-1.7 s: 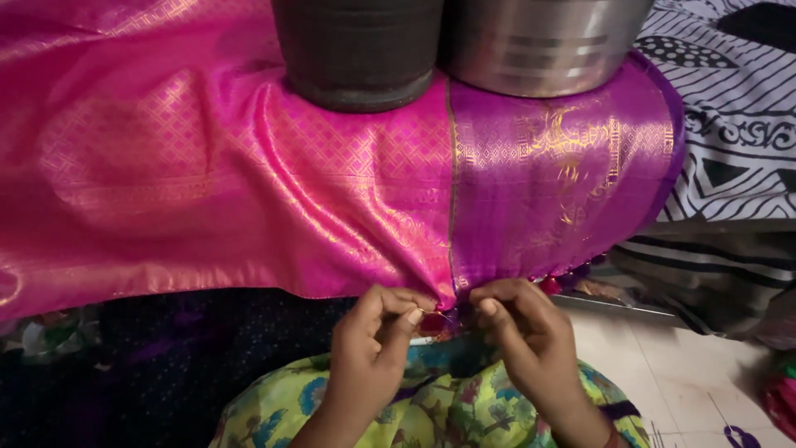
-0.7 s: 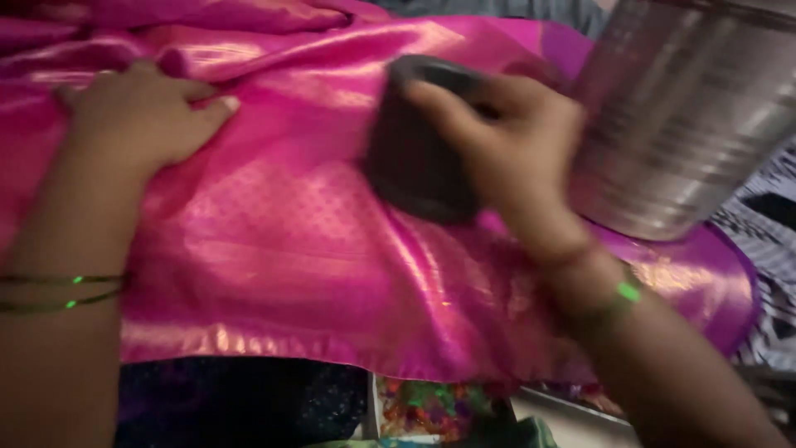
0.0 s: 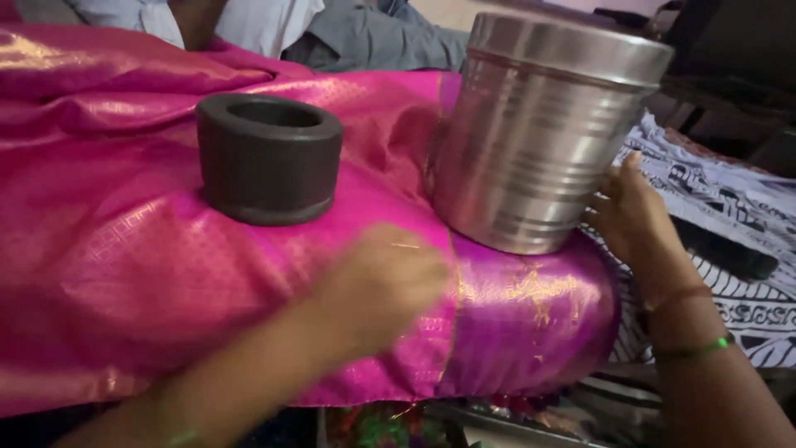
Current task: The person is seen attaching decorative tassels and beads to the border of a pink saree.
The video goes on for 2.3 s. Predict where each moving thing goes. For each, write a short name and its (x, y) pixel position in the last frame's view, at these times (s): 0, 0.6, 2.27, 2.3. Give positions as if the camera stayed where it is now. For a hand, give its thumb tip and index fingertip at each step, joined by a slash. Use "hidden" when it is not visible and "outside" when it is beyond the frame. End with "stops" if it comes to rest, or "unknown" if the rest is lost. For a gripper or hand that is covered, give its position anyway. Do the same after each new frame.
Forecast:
steel canister: (542, 134) (499, 139) (534, 186) (534, 186)
pink saree with purple border: (261, 255) (373, 249) (490, 299) (490, 299)
left hand: (416, 289)/(429, 276) (457, 271)/(463, 266) (471, 424)/(468, 419) (467, 439)/(461, 436)
right hand: (634, 152)/(583, 157) (573, 178)/(551, 175) unknown

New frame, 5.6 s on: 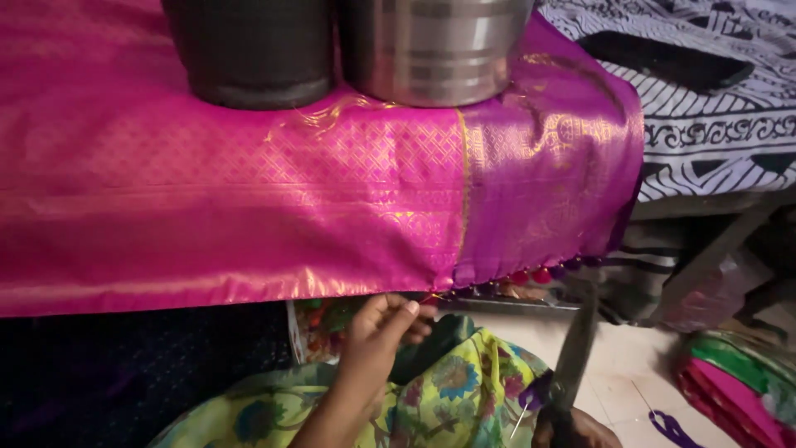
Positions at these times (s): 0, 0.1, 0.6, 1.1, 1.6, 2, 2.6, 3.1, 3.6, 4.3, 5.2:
black-handled scissors: hidden hidden hidden (521, 373) (507, 389) (508, 384) (567, 365) (526, 337) (480, 340) hidden hidden
pink saree with purple border: (311, 189) (311, 189) (311, 189) (311, 189) (311, 189) (311, 189) (309, 210) (297, 214) (297, 214) (297, 214) (318, 219)
needle with pink thread: hidden hidden hidden (424, 347) (423, 346) (423, 339) (422, 331) (422, 336) (420, 348) (377, 343) (439, 368)
left hand: (411, 307)/(416, 310) (409, 302)/(411, 308) (393, 317)/(398, 318) (421, 336)/(423, 330) (411, 327)/(406, 329) (406, 331)/(404, 331) (423, 299)/(427, 302) (417, 323)/(429, 322) (414, 328)/(426, 328) (376, 340)/(384, 339) (431, 315)/(439, 312)

